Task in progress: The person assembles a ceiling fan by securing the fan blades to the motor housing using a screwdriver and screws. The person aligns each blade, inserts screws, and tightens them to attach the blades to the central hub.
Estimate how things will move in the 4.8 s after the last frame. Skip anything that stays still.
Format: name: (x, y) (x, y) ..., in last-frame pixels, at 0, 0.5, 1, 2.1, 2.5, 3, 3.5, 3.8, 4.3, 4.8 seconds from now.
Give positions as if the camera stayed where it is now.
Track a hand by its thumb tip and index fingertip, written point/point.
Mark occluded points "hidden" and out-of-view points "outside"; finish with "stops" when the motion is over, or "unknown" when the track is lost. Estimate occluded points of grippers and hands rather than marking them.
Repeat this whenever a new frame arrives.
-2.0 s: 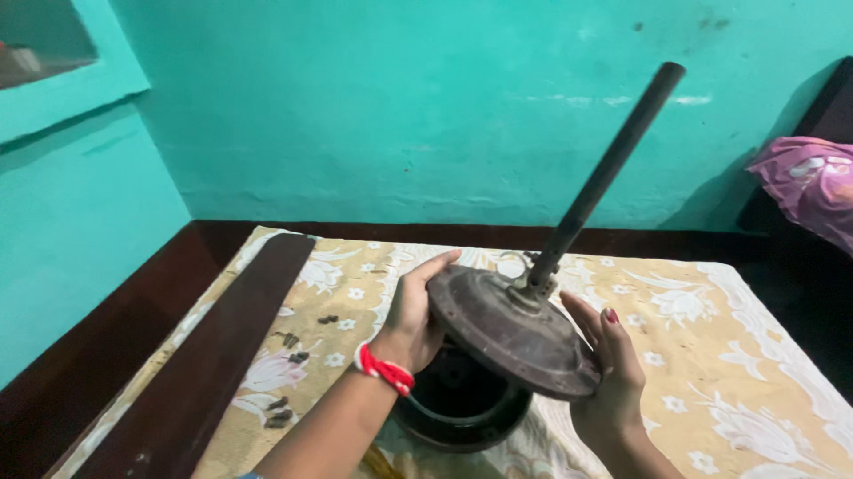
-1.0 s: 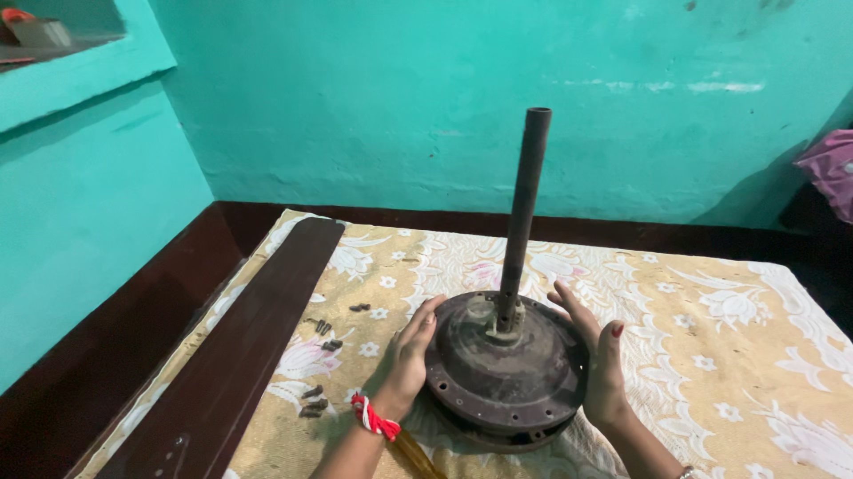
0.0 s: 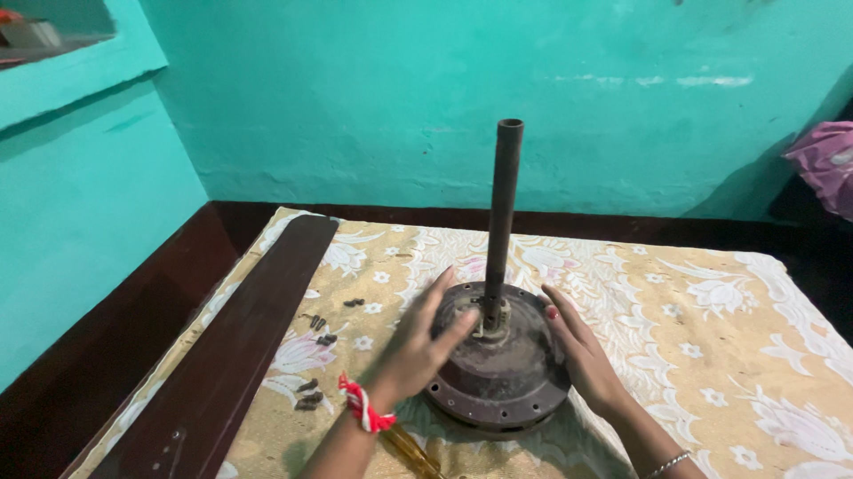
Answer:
black bowl-shaped fan motor housing: (493, 426) hidden hidden hidden hidden hidden hidden hidden (498, 398) (492, 394)
left hand: (472, 316)/(450, 270) (513, 332)/(493, 288) (511, 334)/(443, 264) (456, 311)/(409, 287) (431, 313)/(408, 300) (453, 311)/(447, 280) (430, 329)/(411, 313) (429, 321)/(419, 304) (421, 321)/(427, 301) (424, 317)/(429, 294)
right hand: (555, 314)/(548, 290) (558, 328)/(542, 360) (559, 329)/(548, 315) (587, 314)/(553, 309) (548, 276)/(520, 274) (532, 347)/(553, 325) (569, 292)/(532, 294) (569, 296)/(531, 300) (598, 277)/(531, 301) (601, 274)/(532, 301)

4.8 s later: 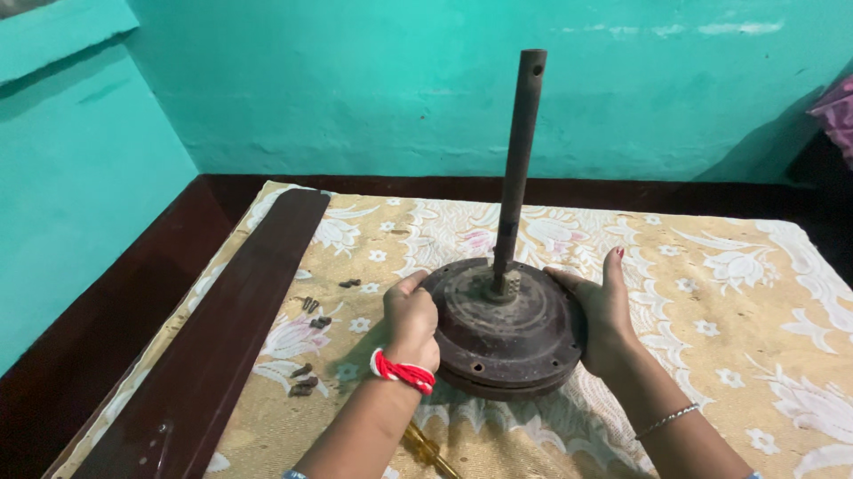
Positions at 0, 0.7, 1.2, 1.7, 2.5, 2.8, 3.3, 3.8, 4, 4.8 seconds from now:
round fan motor cover with downrod: (501, 314) (502, 324) (502, 324) (499, 323) (498, 319) (497, 324) (500, 311) (497, 324) (498, 323) (495, 330)
left hand: (425, 296)/(430, 272) (429, 294)/(444, 277) (424, 299)/(424, 275) (430, 329)/(410, 297) (433, 311)/(414, 282) (473, 420)/(429, 289) (479, 390)/(425, 298) (472, 408)/(428, 292) (470, 406)/(430, 289) (473, 414)/(409, 276)
right hand: (620, 247)/(541, 277) (583, 270)/(543, 276) (594, 288)/(557, 282) (633, 314)/(563, 284) (583, 298)/(561, 279) (534, 421)/(565, 283) (539, 381)/(563, 287) (540, 381)/(556, 280) (538, 381)/(559, 278) (507, 278)/(497, 264)

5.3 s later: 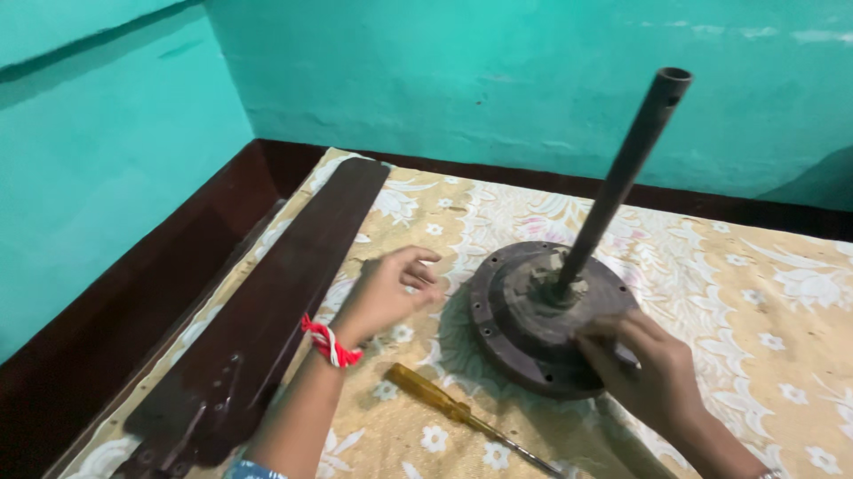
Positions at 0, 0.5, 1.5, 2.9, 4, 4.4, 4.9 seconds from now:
yellow-handled screwdriver: (460, 412) (460, 412) (460, 412) (460, 412) (460, 412) (463, 422) (451, 287)
left hand: (442, 299)/(437, 259) (360, 273)/(365, 269) (508, 375)/(471, 268) (485, 293)/(482, 270) (480, 318)/(484, 309) (437, 422)/(442, 388) (458, 288)/(459, 267)
right hand: (584, 344)/(586, 329) (470, 342)/(466, 329) (576, 237)/(568, 241) (641, 311)/(630, 291) (627, 301)/(608, 295) (620, 273)/(606, 270) (627, 340)/(642, 312)

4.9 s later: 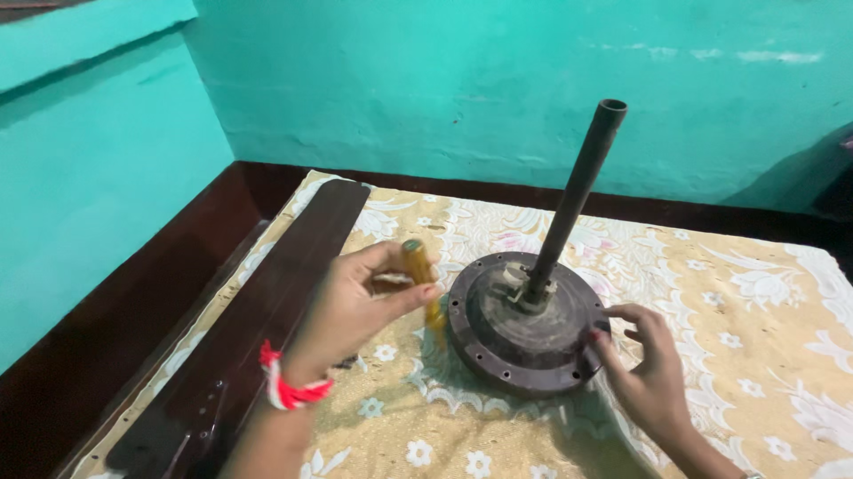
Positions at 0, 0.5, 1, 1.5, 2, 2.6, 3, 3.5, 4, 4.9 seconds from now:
yellow-handled screwdriver: (428, 295) (489, 299) (536, 306) (523, 294) (539, 290) (564, 305) (548, 302) (608, 322) (629, 305) (528, 296)
left hand: (432, 295)/(433, 276) (497, 288)/(493, 257) (541, 313)/(555, 236) (540, 295)/(533, 231) (557, 304)/(558, 241) (572, 322)/(589, 262) (578, 310)/(561, 247) (599, 345)/(642, 282) (627, 312)/(675, 257) (550, 302)/(543, 250)
right hand: (596, 338)/(609, 311) (539, 397)/(554, 318) (537, 399)/(553, 314) (536, 394)/(555, 321) (538, 400)/(552, 317) (573, 391)/(563, 320) (559, 241)/(541, 205) (550, 265)/(542, 239) (558, 262)/(542, 235) (551, 262)/(540, 235)

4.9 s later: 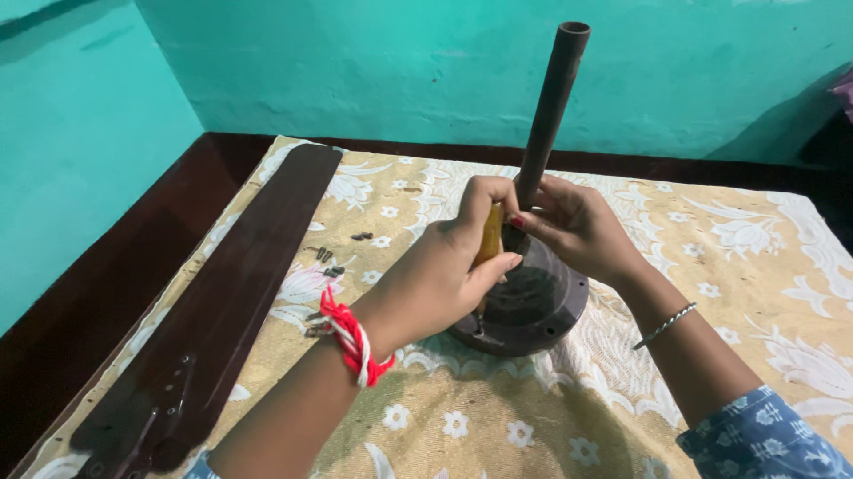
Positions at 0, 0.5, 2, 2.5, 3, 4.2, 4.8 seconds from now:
round fan motor cover with downrod: (513, 282) (512, 280) (511, 273) (495, 272) (504, 275) stops
yellow-handled screwdriver: (488, 253) (524, 234) (474, 280) (526, 287) (477, 263) (484, 274) (537, 252)
left hand: (514, 259)/(504, 204) (551, 241)/(533, 152) (507, 281)/(475, 238) (558, 291)/(546, 245) (506, 255)/(470, 200) (502, 265)/(464, 229) (561, 255)/(548, 202)
right hand: (521, 221)/(510, 193) (514, 239)/(506, 199) (509, 220)/(502, 186) (506, 219)/(500, 201) (508, 207)/(499, 211) (561, 339)/(568, 281) (560, 341)/(569, 281)

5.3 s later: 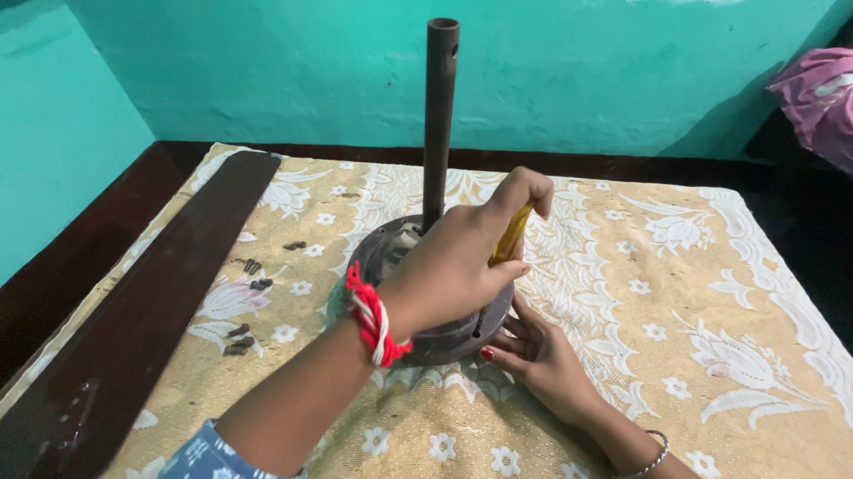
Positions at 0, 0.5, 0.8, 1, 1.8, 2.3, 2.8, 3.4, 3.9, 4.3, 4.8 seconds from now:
round fan motor cover with downrod: (431, 282) (428, 281) (429, 283) (428, 281) (424, 278) (427, 282) (416, 279) (411, 279) (399, 274) (399, 279) (427, 278)
yellow-handled screwdriver: (507, 250) (486, 256) (483, 256) (484, 253) (489, 275) (480, 252) (469, 261) (436, 271) (477, 253) (483, 238) (499, 225)
left hand: (524, 259)/(536, 201) (512, 265)/(514, 197) (511, 264)/(507, 203) (509, 259)/(502, 197) (514, 280)/(513, 225) (495, 265)/(493, 201) (498, 271)/(490, 229) (462, 290)/(465, 238) (497, 271)/(490, 206) (502, 255)/(496, 191) (514, 243)/(508, 188)
right hand: (489, 352)/(503, 282) (486, 354)/(501, 281) (485, 356)/(500, 281) (486, 352)/(502, 281) (497, 332)/(506, 291) (504, 325)/(485, 305) (414, 106)/(396, 107) (400, 77)/(438, 144) (395, 71)/(432, 137) (492, 174)/(483, 153) (506, 307)/(491, 322)

